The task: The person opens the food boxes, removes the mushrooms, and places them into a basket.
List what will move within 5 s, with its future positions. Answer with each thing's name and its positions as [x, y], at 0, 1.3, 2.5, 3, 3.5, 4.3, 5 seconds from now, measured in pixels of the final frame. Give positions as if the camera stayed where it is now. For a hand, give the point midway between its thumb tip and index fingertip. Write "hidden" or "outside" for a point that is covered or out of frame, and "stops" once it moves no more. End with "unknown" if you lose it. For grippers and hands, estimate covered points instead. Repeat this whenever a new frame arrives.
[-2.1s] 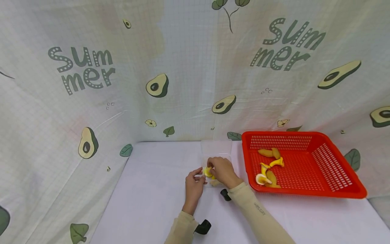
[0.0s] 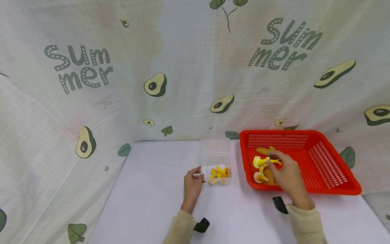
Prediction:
yellow toy mushroom: [260, 162] [257, 169] stops
yellow toy mushroom: [222, 171] [222, 171] [221, 175] [220, 175] [220, 175] [231, 160] [256, 158]
right hand: [271, 161] [232, 171] [222, 175] [223, 176] [221, 176] [235, 169] [262, 168]

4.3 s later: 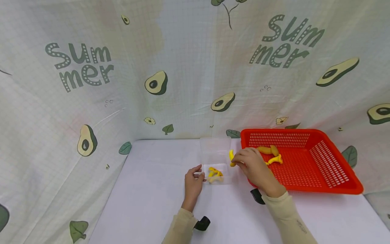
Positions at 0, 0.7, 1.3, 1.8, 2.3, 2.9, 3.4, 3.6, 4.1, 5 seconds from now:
yellow toy mushroom: [232, 157] [257, 155] [262, 158] [259, 161] [253, 152] stops
right hand: [236, 167] [263, 165] [269, 166] [267, 165] [246, 171] [221, 173] [213, 174] [212, 173] [214, 173] [213, 167]

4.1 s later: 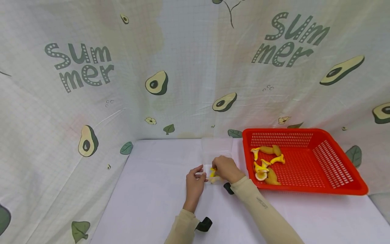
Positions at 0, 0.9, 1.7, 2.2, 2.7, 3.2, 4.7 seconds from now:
yellow toy mushroom: [213, 170] [215, 169] [227, 164] [249, 161] [265, 161] [268, 157] [268, 157]
right hand: [216, 173] [215, 167] [229, 162] [255, 157] [269, 153] [241, 167] [216, 175]

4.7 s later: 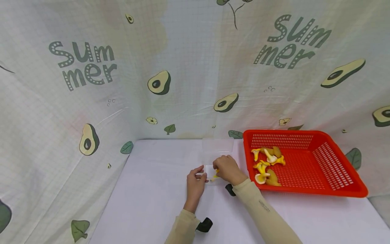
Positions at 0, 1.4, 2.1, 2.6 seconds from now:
yellow toy mushroom: [215, 176] [225, 166] [252, 163] [276, 164]
right hand: [216, 175] [228, 166] [259, 167] [285, 167]

